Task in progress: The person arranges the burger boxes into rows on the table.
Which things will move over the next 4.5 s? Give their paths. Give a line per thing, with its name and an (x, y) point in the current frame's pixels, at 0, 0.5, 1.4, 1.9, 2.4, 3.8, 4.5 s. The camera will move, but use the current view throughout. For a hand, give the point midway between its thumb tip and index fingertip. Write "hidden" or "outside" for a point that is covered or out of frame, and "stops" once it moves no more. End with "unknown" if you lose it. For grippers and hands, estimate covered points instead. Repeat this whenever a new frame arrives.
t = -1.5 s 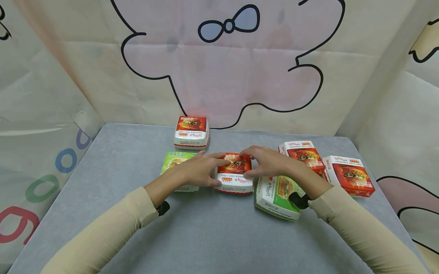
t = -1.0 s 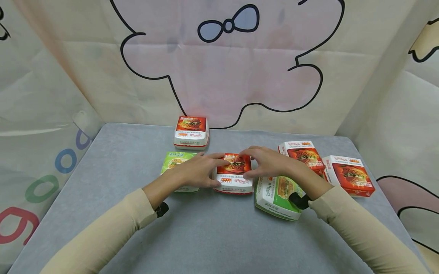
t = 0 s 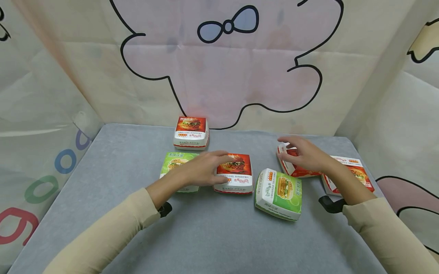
green burger box: (279, 194) (279, 194) (279, 194) (279, 193) (279, 188) (279, 178) (279, 169)
red burger box: (300, 159) (300, 159) (300, 159) (300, 159) (300, 159) (301, 148) (299, 143)
left hand: (235, 171) (250, 177) (268, 200) (271, 206) (272, 200) (273, 188) (273, 185)
right hand: (282, 148) (285, 158) (282, 173) (281, 173) (281, 170) (283, 174) (289, 167)

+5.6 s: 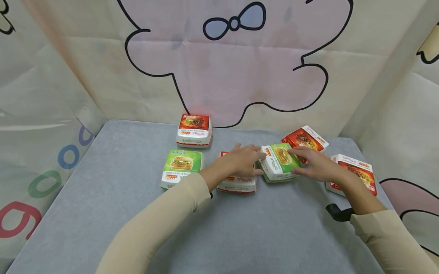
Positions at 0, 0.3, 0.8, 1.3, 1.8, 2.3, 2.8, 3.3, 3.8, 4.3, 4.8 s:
green burger box: (280, 161) (279, 159) (277, 157) (276, 155) (273, 152) (270, 149) (268, 147) (264, 145) (262, 143) (258, 140) (251, 137)
left hand: (269, 166) (270, 164) (269, 165) (267, 163) (265, 160) (263, 158) (261, 156) (258, 154) (256, 156) (254, 153) (248, 146)
right hand: (293, 162) (290, 159) (292, 157) (286, 158) (282, 154) (280, 151) (278, 150) (274, 146) (272, 143) (268, 140) (261, 137)

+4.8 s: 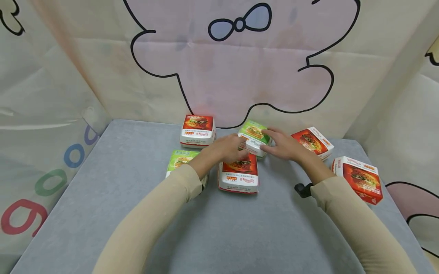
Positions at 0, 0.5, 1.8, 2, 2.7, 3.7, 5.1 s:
green burger box: (254, 138) (249, 136) (242, 134) stops
left hand: (252, 147) (248, 146) (245, 143) (245, 144) (241, 145) (242, 141) (277, 141)
right hand: (265, 139) (258, 137) (255, 138) (255, 138) (254, 138) (269, 134) (316, 135)

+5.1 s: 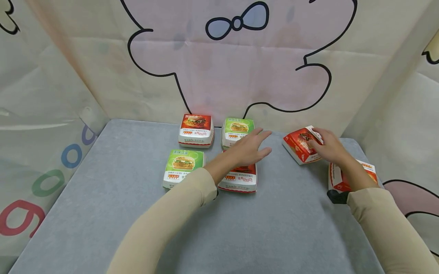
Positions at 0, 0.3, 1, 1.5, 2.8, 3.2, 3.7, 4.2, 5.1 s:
red burger box: (304, 145) (303, 144) (297, 143) (291, 144) (283, 143) stops
left hand: (275, 140) (283, 141) (287, 144) (288, 151) (282, 160) (282, 158) (283, 158) (281, 157) (284, 160)
right hand: (314, 134) (314, 134) (308, 137) (301, 138) (293, 133) (292, 136) (293, 136) stops

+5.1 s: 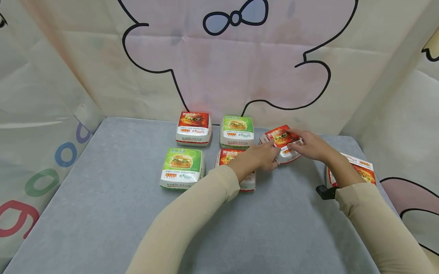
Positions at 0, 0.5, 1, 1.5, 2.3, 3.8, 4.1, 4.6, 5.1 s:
red burger box: (352, 174) (352, 174) (352, 174) (352, 174) (352, 174) (352, 174) (351, 177) (347, 176) (336, 176)
left hand: (283, 158) (285, 159) (281, 158) (280, 158) (278, 156) (283, 156) (286, 157) (293, 163) (296, 168)
right hand: (291, 138) (291, 137) (290, 139) (289, 138) (288, 134) (336, 137) (351, 146) (351, 155) (336, 157)

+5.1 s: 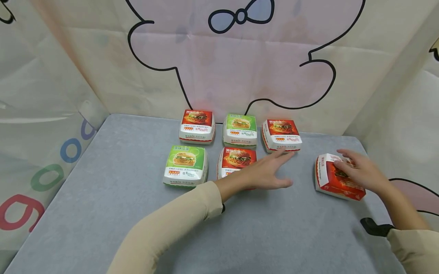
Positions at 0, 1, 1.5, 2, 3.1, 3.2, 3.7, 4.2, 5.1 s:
red burger box: (340, 177) (324, 178) (315, 178) (306, 177) (301, 176) (300, 177) (299, 178) stops
left hand: (299, 168) (299, 174) (298, 174) (301, 181) (297, 179) (296, 180) (299, 180) (302, 184) (301, 185)
right hand: (340, 158) (329, 161) (318, 162) (309, 161) (301, 160) (301, 160) (299, 161) stops

